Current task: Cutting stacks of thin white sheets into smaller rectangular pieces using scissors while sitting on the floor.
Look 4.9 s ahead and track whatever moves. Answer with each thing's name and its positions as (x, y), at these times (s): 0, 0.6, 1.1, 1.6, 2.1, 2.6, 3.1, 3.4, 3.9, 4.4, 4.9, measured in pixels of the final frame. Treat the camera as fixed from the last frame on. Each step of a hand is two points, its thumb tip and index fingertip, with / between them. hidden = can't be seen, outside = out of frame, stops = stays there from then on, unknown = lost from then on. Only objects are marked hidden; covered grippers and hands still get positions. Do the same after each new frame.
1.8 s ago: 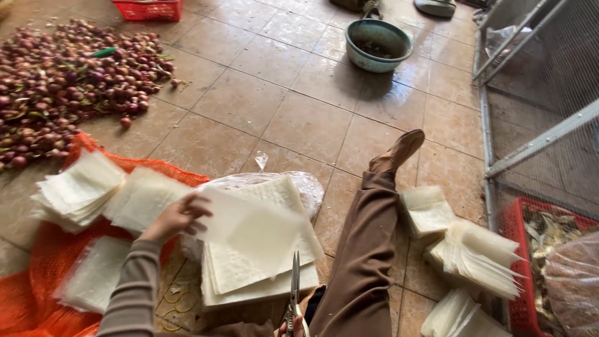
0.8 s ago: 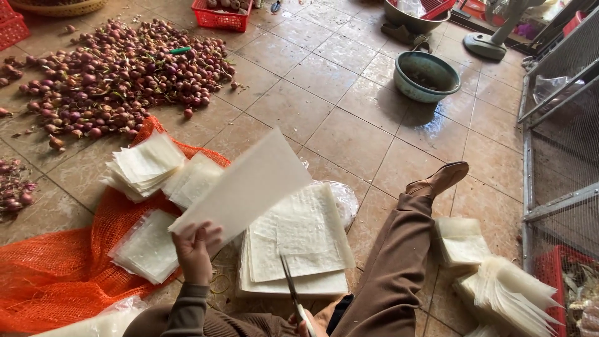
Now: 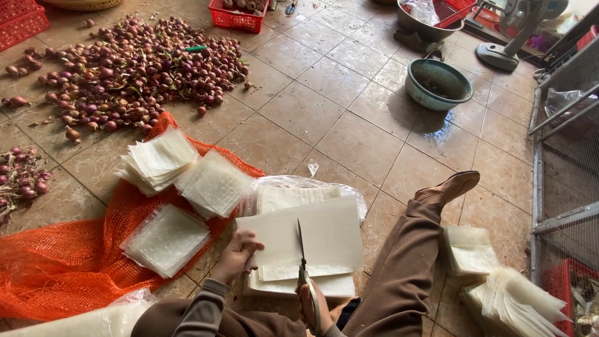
metal scissors: (304, 269) (302, 264) (337, 291) (321, 285) (322, 287) (322, 291) (323, 289) (322, 290) (322, 292) (318, 304) (317, 288)
thin white half sheet: (299, 238) (264, 232) (319, 237) (286, 216) (236, 199) (165, 239) (170, 237) stops
thin white sheet: (298, 198) (298, 198) (298, 198) (298, 198) (298, 198) (298, 198) (298, 198) (298, 198) (320, 234) (319, 216) (316, 220)
left hand: (255, 246)/(255, 236) (250, 248)/(251, 239) (308, 243)/(294, 233) (277, 214)/(268, 205) (218, 216)/(214, 205) (183, 251)/(179, 256) (213, 255)/(189, 254) (276, 260)/(257, 238) (281, 257)/(273, 251) (265, 246)/(262, 229) (270, 248)/(261, 233)
right hand: (310, 284)/(296, 292) (316, 265)/(293, 284) (345, 290)/(319, 302) (336, 281)/(310, 302) (334, 286)/(308, 304) (335, 285)/(311, 304) (337, 287)/(313, 305) (334, 288)/(312, 308) (333, 290)/(310, 311) (340, 302)/(310, 311) (326, 289)/(314, 311)

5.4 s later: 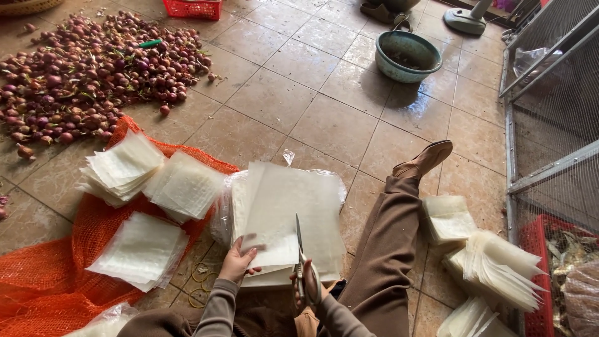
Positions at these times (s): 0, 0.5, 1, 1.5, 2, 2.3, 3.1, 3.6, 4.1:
metal scissors: (303, 261) (297, 241) (303, 219) (340, 244) (338, 239) (337, 254) (292, 279) (293, 270) (287, 266)
thin white sheet: (292, 217) (282, 220) (269, 224) (308, 232) (308, 235) (301, 243) (277, 235) (280, 235) (267, 245)
left hand: (255, 251)/(255, 234) (251, 254)/(250, 243) (254, 260)/(255, 245) (292, 263)/(277, 247) (294, 282)/(280, 280) (296, 281)/(294, 275) (227, 249)/(230, 243) (235, 252)/(233, 237) (239, 259)/(240, 246)
right hand: (316, 259)/(290, 279) (309, 234)/(293, 260) (306, 204)/(289, 205) (333, 235)/(342, 243) (328, 259)/(336, 257) (320, 270)/(325, 270) (302, 298)/(292, 304) (300, 287)/(287, 294) (289, 276)/(285, 287)

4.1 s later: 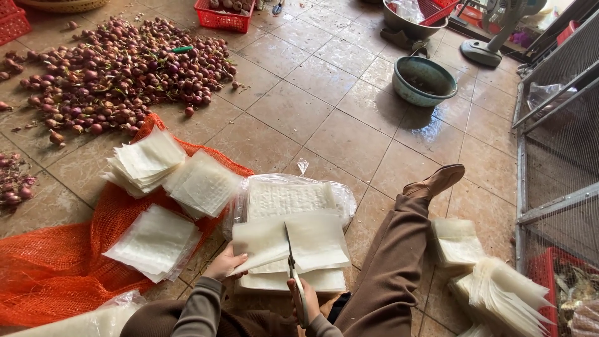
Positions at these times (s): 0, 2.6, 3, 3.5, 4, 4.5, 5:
metal scissors: (293, 267) (304, 298) (307, 299) (319, 314) (317, 305) (312, 292) (314, 291)
thin white sheet: (276, 243) (157, 240) stops
thin white sheet: (288, 199) (288, 199) (304, 224) (315, 226) (310, 226) (305, 222) (310, 218)
left hand: (247, 256)/(248, 243) (263, 263)/(247, 240) (265, 255)/(249, 240) (267, 255)/(255, 235) (260, 254)/(257, 236) (260, 250)/(254, 234) (267, 251)/(254, 229)
right hand: (294, 275)/(289, 287) (314, 303)/(292, 323) (318, 297)/(294, 320) (333, 312)/(308, 335) (337, 300)/(303, 330) (332, 284)/(301, 315) (325, 291)/(309, 316)

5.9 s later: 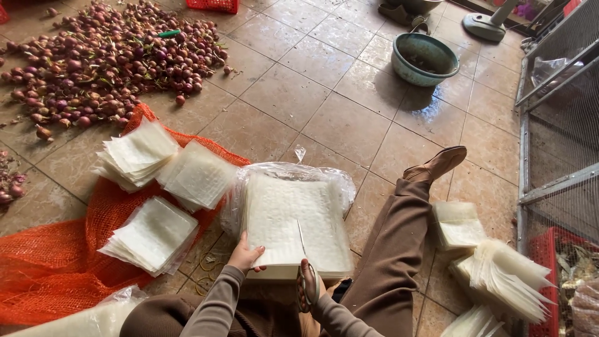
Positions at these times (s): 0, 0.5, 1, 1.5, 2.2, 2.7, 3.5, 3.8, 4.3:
metal scissors: (305, 263) (309, 260) (303, 241) (299, 230) (298, 201) (336, 205) (296, 262) (296, 262) (295, 256)
thin white sheet: (288, 221) (282, 217) (273, 218) (268, 218) (267, 218) (290, 206) (281, 211) (282, 210) (266, 233)
left hand: (262, 248)/(255, 229) (260, 247)/(252, 224) (257, 251)/(251, 231) (253, 249)/(248, 232) (252, 249)/(245, 229) (246, 240)/(262, 235) (241, 244)/(238, 224) (240, 238)/(235, 223) (251, 248)/(252, 233)
right hand: (310, 256)/(301, 286) (332, 248)/(295, 284) (322, 240)/(285, 257) (302, 224)/(297, 253) (299, 199)/(288, 203) (307, 212)/(319, 203) (303, 283)/(298, 291) (299, 283)/(294, 284) (304, 268)/(284, 274)

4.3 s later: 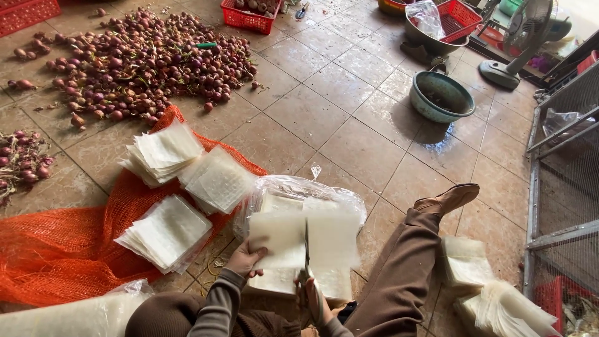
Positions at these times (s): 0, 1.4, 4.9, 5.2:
metal scissors: (307, 264) (338, 285) hidden (299, 278)
thin white sheet: (281, 239) (287, 228) (179, 226) (179, 226)
thin white half sheet: (331, 282) (331, 282) (302, 227) (304, 226)
left hand: (266, 250)/(268, 236) (275, 242)/(261, 226) (274, 250)/(277, 246) (278, 250)/(279, 245)
right hand: (316, 277)/(294, 281) (359, 290)/(324, 303) unknown

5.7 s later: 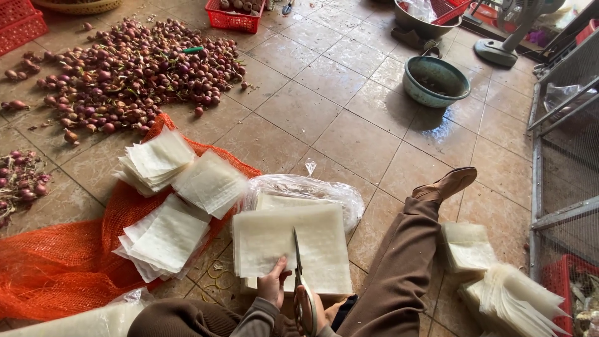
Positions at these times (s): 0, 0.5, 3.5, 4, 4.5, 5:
metal scissors: (299, 272) (299, 266) (326, 288) (353, 274) (359, 240) (366, 226)
thin white half sheet: (288, 241) (278, 249) (159, 228) (174, 221) stops
thin white square sheets: (295, 201) (295, 201) (295, 201) (295, 201) (295, 201) (302, 239)
left hand: (283, 261)/(286, 259) (284, 268)/(286, 267) (141, 246)/(110, 251) (258, 235)/(253, 215) (307, 206)/(311, 207) (307, 223)/(316, 220)
right hand: (307, 285)/(296, 304) (306, 270)/(291, 271) (339, 292)/(319, 312) (357, 280)/(347, 293) (351, 253)/(372, 251) (309, 214)/(309, 194)

